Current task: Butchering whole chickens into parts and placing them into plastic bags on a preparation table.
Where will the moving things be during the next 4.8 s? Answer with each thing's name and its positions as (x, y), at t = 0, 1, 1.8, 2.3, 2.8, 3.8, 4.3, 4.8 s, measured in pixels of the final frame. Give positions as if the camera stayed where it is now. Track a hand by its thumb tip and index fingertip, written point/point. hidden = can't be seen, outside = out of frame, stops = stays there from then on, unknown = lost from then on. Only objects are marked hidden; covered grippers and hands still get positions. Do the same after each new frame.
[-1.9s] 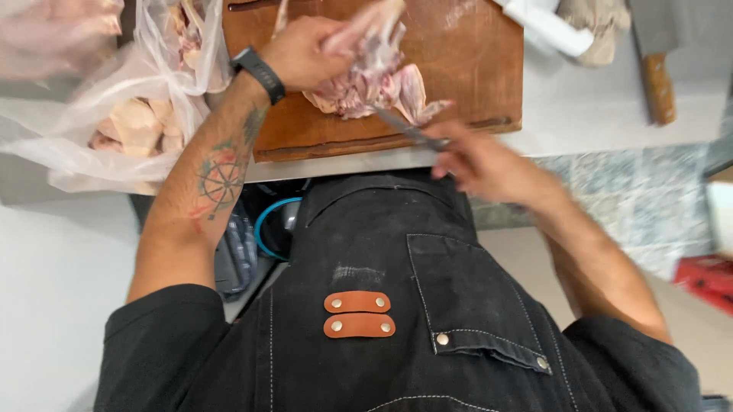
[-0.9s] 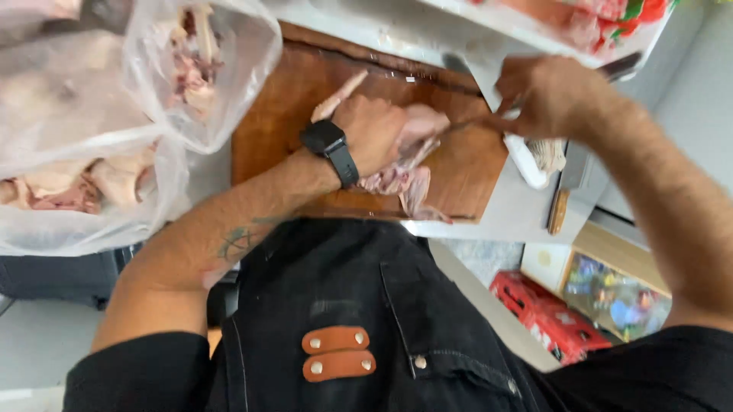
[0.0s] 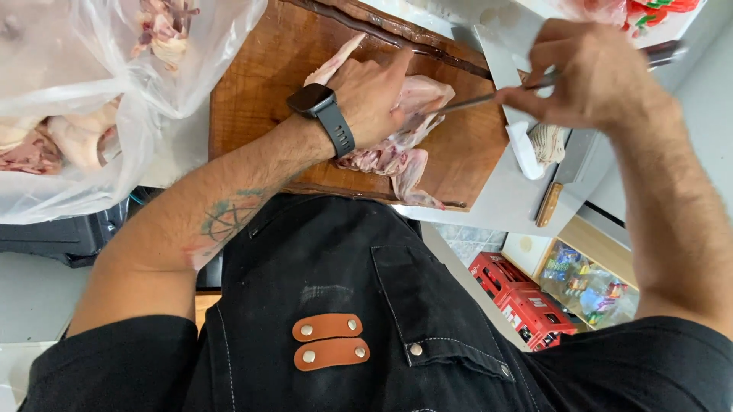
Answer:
raw chicken carcass with wings: (395, 147) (396, 150) (407, 153) (387, 152) (387, 150) (402, 151) (410, 158) (398, 156)
boning knife with dark red handle: (538, 84) (524, 104) (542, 104) (512, 124) (536, 102) (450, 202) (407, 171) (391, 174)
left hand: (397, 108)/(405, 52) (396, 116)/(399, 91) (407, 123)/(412, 86) (395, 111)/(397, 70) (390, 104)/(386, 63) (378, 122)/(354, 131) (376, 158)/(363, 165) (346, 159)/(334, 180)
right hand: (498, 101)/(532, 91) (470, 108)/(517, 89) (498, 102)/(534, 100) (465, 129)/(506, 123) (484, 96)/(537, 95) (449, 223)/(461, 202) (414, 202)/(415, 185) (408, 206)/(401, 181)

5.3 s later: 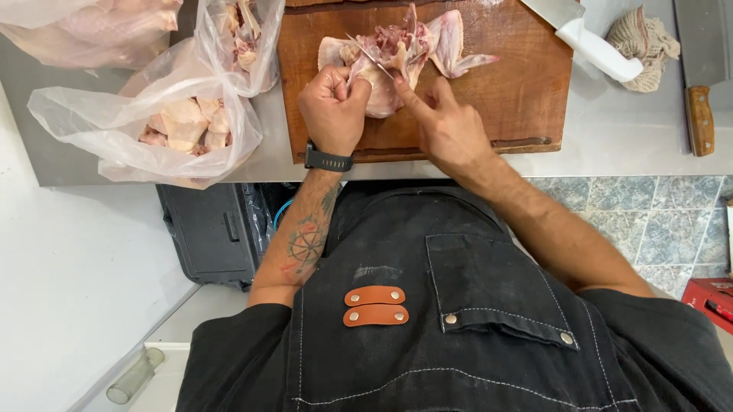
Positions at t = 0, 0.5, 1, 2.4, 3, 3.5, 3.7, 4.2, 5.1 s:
boning knife with dark red handle: (389, 76) (387, 76) (381, 79) (382, 59) (383, 67) (398, 82) (392, 76) (385, 61) (414, 73)
left hand: (354, 82)/(342, 105) (358, 88)/(348, 108) (357, 88)/(344, 109) (360, 97)/(351, 122) (371, 104)/(359, 101) (387, 100)/(377, 48) (390, 95)/(371, 50) (383, 91)/(371, 52) (363, 100)/(356, 62)
right hand: (421, 109)/(399, 78) (419, 115)/(395, 79) (430, 119)/(392, 83) (418, 113)/(392, 65) (422, 124)/(393, 80) (429, 130)/(407, 89) (421, 132)/(400, 86) (398, 110)/(387, 67) (465, 102)/(424, 67)

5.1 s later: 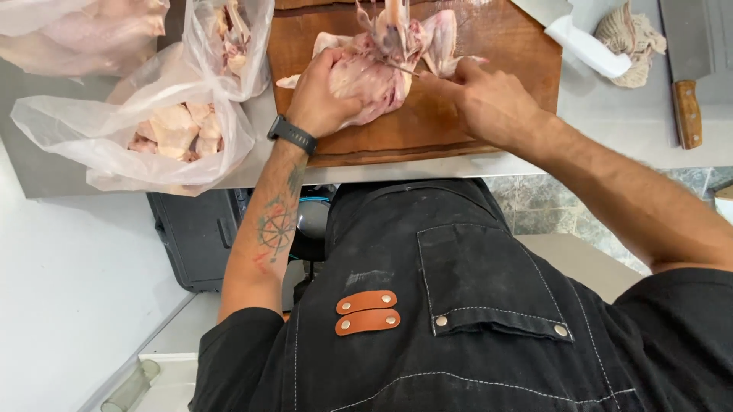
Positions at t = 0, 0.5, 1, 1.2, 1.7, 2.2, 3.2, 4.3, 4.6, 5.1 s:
raw chicken carcass with wings: (385, 64) (384, 60) (381, 65) (385, 61) (387, 60) (386, 59) (371, 75) stops
boning knife with dark red handle: (410, 72) (416, 79) (406, 101) (386, 85) (380, 89) (380, 81) (356, 102) (322, 102) (345, 138) (449, 155)
boneless chicken breast: (362, 85) (351, 85) (331, 98) (335, 93) (334, 96) (335, 97) (308, 110) (301, 130) (257, 139) hidden
left hand: (359, 101)/(351, 62) (330, 110)/(330, 79) (370, 118)/(367, 98) (388, 115)/(369, 101) (382, 95)/(363, 79) (380, 105)/(365, 75) (350, 116)/(341, 110) (300, 110)/(293, 94) (212, 128)/(205, 102) outside
right hand: (462, 101)/(420, 66) (485, 92)/(437, 71) (467, 112)/(426, 94) (442, 99)/(406, 81) (424, 110)/(393, 86) (432, 106)/(398, 78) (400, 129)/(372, 115) (355, 141)/(335, 114) (376, 170)/(353, 143) (459, 181)/(457, 155)

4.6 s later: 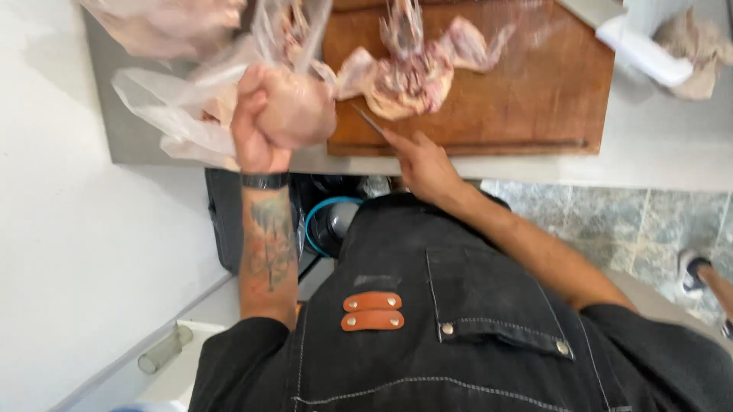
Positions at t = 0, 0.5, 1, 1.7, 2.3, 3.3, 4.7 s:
raw chicken carcass with wings: (407, 78) (407, 78) (407, 78) (442, 44) (475, 61) (446, 81) (480, 55)
boning knife with dark red handle: (380, 130) (481, 152) (567, 119) (708, 65) stops
cleaver with wooden handle: outside outside outside outside outside (567, 52) (564, 49)
bony chicken rib piece: hidden hidden hidden hidden (500, 48) (507, 74) (578, 39)
left hand: (261, 94)/(258, 73) outside (369, 26)/(361, 19) (454, 33)/outside (486, 87)/(480, 52) (476, 108)/(479, 99) (448, 62)/(444, 47)
right hand: (405, 158)/(385, 130) (486, 173)/(485, 145) (569, 184)/(580, 125) outside outside (576, 91)/(567, 98) (583, 87)/(579, 106)

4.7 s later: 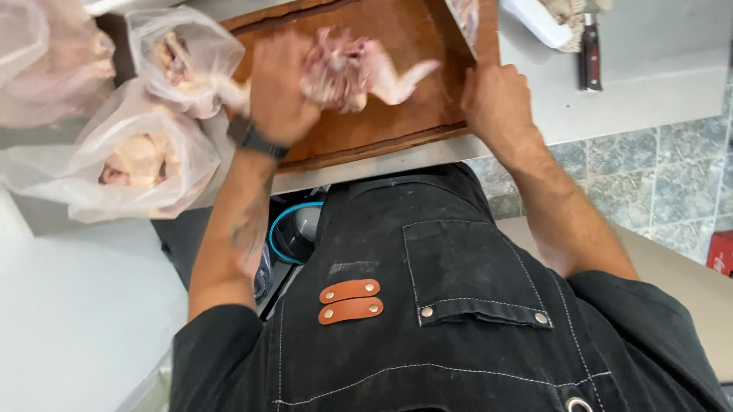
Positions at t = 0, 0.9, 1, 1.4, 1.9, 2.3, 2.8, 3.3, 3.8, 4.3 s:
raw chicken carcass with wings: (346, 71) (362, 52) (364, 54) (360, 47) (360, 59) (367, 49) (367, 49) (367, 49) (367, 49) (375, 53)
cleaver with wooden handle: (454, 30) (447, 19) (447, 19) (413, 63) (312, 85) (442, 130) (414, 147) (402, 146) (380, 148) (379, 151)
bony chicken rib piece: (465, 16) (459, 7) (459, 7) (459, 7) (459, 7) (459, 7) (459, 7) outside (197, 55) (198, 69)
small chicken skin scrap: hidden hidden hidden hidden hidden (290, 125) outside outside hidden hidden
left hand: (325, 79)/(316, 65) (343, 70)/outside (353, 81)/(358, 23) (350, 84)/(320, 42) (335, 126)/(333, 116) (278, 144)/(265, 137) (451, 11)/outside (431, 5)/outside (201, 55)/(173, 37) (390, 39)/(413, 12)
right hand: (471, 70)/(475, 87) (475, 83)/(479, 78) (470, 78)/(474, 59) (464, 128)/(472, 140) (376, 112)/(387, 108) (507, 164)/(525, 169) (465, 164)/(464, 153) (462, 158)/(462, 153) (447, 161)/(446, 151) (445, 164)/(442, 144)

